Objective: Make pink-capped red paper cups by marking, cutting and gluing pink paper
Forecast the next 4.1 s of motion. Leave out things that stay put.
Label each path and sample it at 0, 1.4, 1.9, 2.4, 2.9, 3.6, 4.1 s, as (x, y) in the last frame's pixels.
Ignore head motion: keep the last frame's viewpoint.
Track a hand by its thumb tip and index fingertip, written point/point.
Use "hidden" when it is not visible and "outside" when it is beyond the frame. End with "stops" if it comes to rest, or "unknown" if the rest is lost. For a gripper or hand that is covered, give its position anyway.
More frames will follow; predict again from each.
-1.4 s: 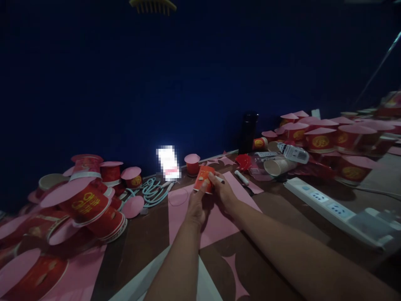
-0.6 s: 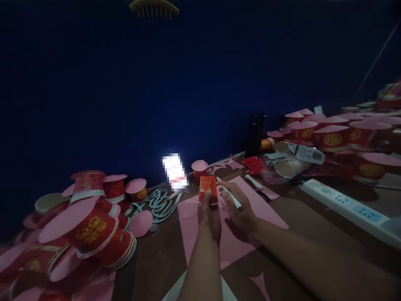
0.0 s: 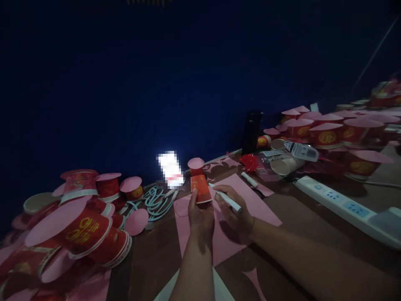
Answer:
white marker pen: (227, 199) (219, 198) (225, 185) (221, 185) (223, 185) (221, 196) (220, 195)
left hand: (197, 189)/(199, 185) (204, 190)/(203, 188) (196, 188)/(197, 182) (200, 187)/(207, 183) (208, 189)/(210, 183) (205, 189)/(207, 186) (205, 190)/(206, 187)
right hand: (219, 198)/(214, 189) (212, 198)/(206, 190) (217, 187)/(215, 177) (210, 189)/(215, 173) (216, 185)/(216, 174) (213, 194)/(209, 188) (213, 195)/(209, 190)

